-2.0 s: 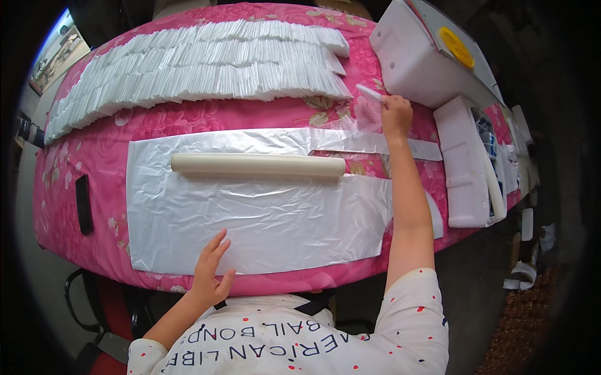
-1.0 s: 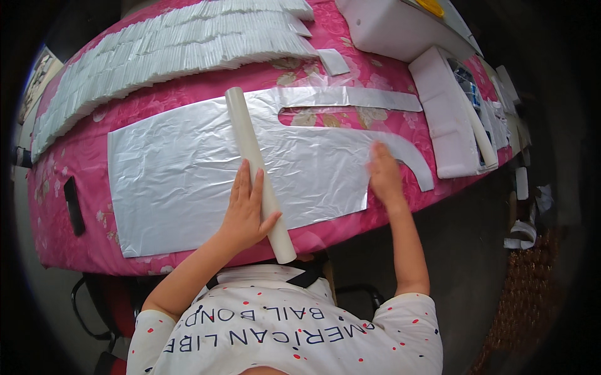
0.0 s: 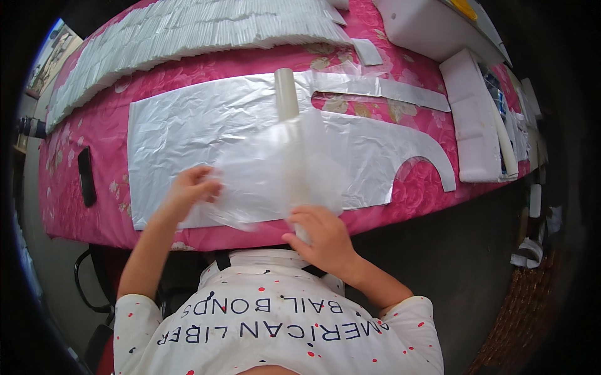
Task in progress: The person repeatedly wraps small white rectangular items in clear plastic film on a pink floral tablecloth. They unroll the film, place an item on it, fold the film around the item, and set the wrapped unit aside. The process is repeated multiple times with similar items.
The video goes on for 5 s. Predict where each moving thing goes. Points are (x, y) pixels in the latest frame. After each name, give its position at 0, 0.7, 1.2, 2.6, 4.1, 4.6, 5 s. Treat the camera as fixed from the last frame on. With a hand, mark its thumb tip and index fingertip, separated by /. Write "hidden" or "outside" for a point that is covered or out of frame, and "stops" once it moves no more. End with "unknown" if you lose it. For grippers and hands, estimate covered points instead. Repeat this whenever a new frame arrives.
cream plastic rolling tube: (294, 155) (296, 157) (298, 157) (306, 161) stops
thin white plastic apron: (258, 169) (223, 157) (219, 160) (222, 152) (214, 145) (197, 149) (223, 148)
left hand: (217, 182)/(220, 175) (170, 175)/(172, 168) (172, 173)/(172, 168) (292, 183)/(291, 152) (297, 181)/(292, 152) (273, 149)/(268, 117) (274, 86)/(288, 94)
right hand: (288, 237)/(296, 219) (276, 194)/(281, 172) (252, 190)/(257, 165) (302, 248)/(323, 249) (164, 148)/(156, 138) (226, 187)/(213, 165) (316, 178)/(310, 152)

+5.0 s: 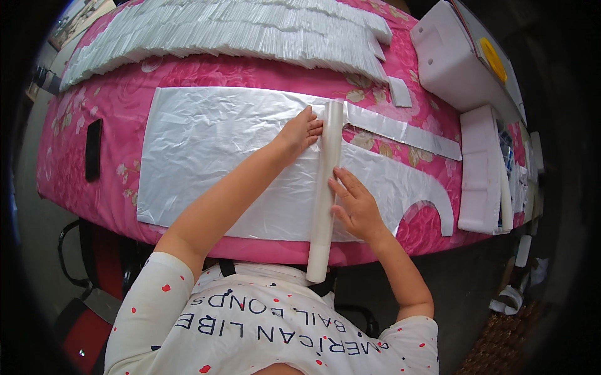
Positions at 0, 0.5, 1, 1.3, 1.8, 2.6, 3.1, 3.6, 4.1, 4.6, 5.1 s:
cream plastic rolling tube: (327, 187) (255, 175) (190, 173) (167, 166) (211, 168) (246, 182) (234, 217) (235, 224) (233, 225) (235, 228) (268, 250)
thin white plastic apron: (249, 159) (232, 162) (180, 161) (161, 153) (198, 146) (250, 163) (245, 197) (245, 203) (242, 205) (268, 184) (314, 170)
left hand: (308, 107)/(318, 117) (192, 122)/(200, 111) (172, 234)/(158, 213) (175, 234)/(142, 210) (177, 233)/(215, 225) (222, 219)/(231, 215) (211, 259)/(216, 262) (219, 268)/(212, 258) (213, 275)/(217, 265) (204, 277)/(218, 272) (205, 270)/(212, 251)
right hand: (332, 206)/(332, 181) (205, 235)/(191, 212) (178, 178)/(165, 155) (153, 156)/(165, 116) (188, 120)/(204, 98) (249, 129)/(262, 125) (319, 115)/(318, 112) (286, 141)/(292, 145) (289, 151)/(291, 151) (332, 123)/(332, 128) (364, 116)/(362, 120)

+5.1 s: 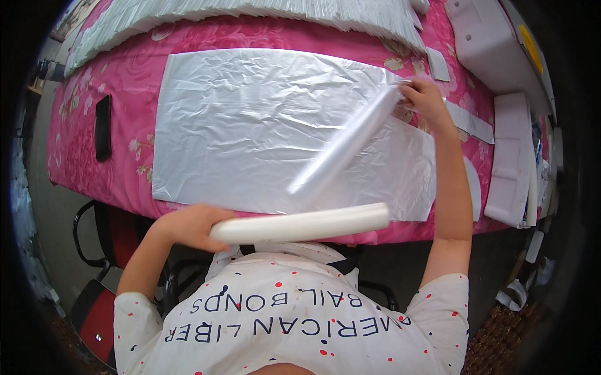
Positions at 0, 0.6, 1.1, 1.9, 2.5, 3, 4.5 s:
cream plastic rolling tube: (296, 226) (308, 171) (308, 173) (318, 168) (335, 85) stops
thin white plastic apron: (347, 141) (318, 134) (307, 133) (305, 139) (301, 160) (302, 177) (310, 137)
left hand: (228, 251)/(236, 229) (290, 235)/(306, 198) (311, 246)/(318, 205) (291, 232)/(312, 210) (275, 236)/(295, 223) (279, 208)/(298, 187) (292, 160)/(305, 138)
right hand: (401, 86)/(399, 90) (357, 79)/(359, 83) (311, 186)/(307, 158) (321, 180)/(312, 155) (328, 147)/(309, 126) (311, 194)/(302, 177) (333, 149)/(315, 131)

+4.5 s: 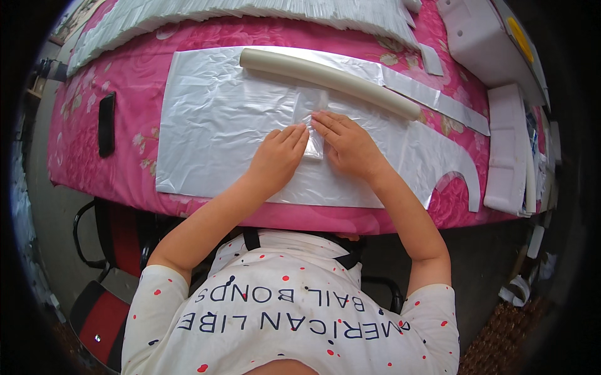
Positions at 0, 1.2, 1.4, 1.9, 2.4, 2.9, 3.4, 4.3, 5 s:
cream plastic rolling tube: (334, 79) (334, 79) (334, 79) (334, 79) (334, 79) (334, 79) (334, 79) (334, 136) (372, 157)
thin white plastic apron: (311, 129) (304, 131) (307, 130) (311, 132) (251, 215) (358, 140) (425, 64) (433, 62) (433, 62)
thin white plastic apron: (282, 124) (282, 124) (282, 124) (282, 124) (282, 124) (282, 124) (282, 124) (282, 124) (370, 140)
left hand: (294, 152)/(306, 130) (289, 134)/(271, 101) (303, 150)/(303, 114) (326, 165)/(310, 109) (242, 231)/(251, 196) (262, 211)/(254, 161) (261, 209)/(261, 168) (340, 186)/(344, 141) (367, 210)/(384, 171)
right hand: (333, 141)/(315, 123) (318, 132)/(325, 149) (318, 131)/(324, 148) (321, 146)/(330, 150) (306, 219)/(305, 206) (344, 145)/(342, 131) (432, 77)/(430, 68) (379, 185)/(386, 161) (451, 177)/(456, 179)

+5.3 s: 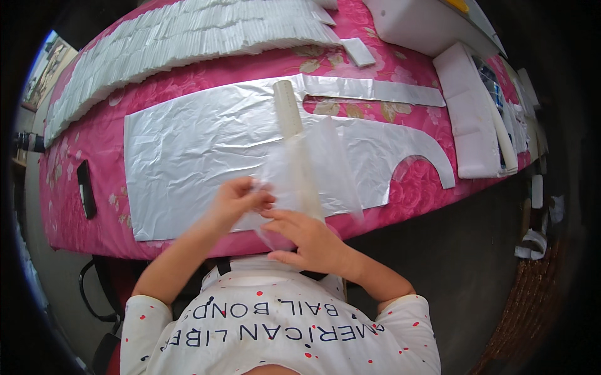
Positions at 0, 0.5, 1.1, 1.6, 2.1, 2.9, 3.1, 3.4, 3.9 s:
thin white plastic apron: (263, 164) (226, 168) (221, 166) (219, 163) (223, 159) (212, 160) (209, 154) (207, 166) (205, 164)
left hand: (264, 191)/(268, 186) (169, 200)/(171, 193) (228, 177)/(231, 154) (283, 182)/(279, 149) (284, 183)/(279, 149) (290, 180)/(286, 148) (293, 182)/(287, 150) (291, 181)/(284, 149) (267, 144)/(266, 114)
right hand: (272, 256)/(268, 228) (304, 250)/(324, 240) (302, 250)/(321, 244) (294, 225)/(314, 225) (323, 81)/(315, 78) (159, 173)/(158, 157) (142, 224)/(113, 214) outside/(127, 373) (319, 227)/(303, 202)

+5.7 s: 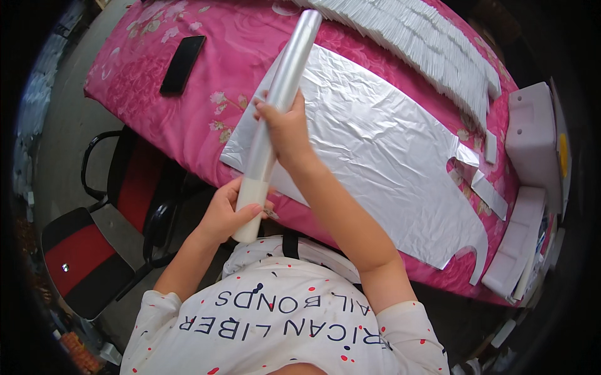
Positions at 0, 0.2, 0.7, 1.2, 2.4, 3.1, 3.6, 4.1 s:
cream plastic rolling tube: (275, 127) (329, 140) (333, 188) (313, 201) (367, 190) (416, 187) (378, 208) (415, 132)
thin white plastic apron: (285, 98) (347, 109) (354, 174) (342, 182) (386, 169) (376, 175) (370, 176) (368, 184)
left hand: (257, 207)/(260, 175) (278, 203)/(321, 197) (299, 219)/(296, 225) (290, 235)/(291, 232) (344, 249)/(366, 221) (338, 260)/(365, 231) (332, 252)/(359, 236) (326, 246)/(348, 238)
right hand: (264, 104)/(288, 83) (335, 97)/(334, 81) (396, 132)/(399, 128) (399, 147)/(393, 149) (424, 127)/(423, 125) (422, 208)/(434, 189) (389, 225)/(396, 205) (418, 156)/(422, 135)

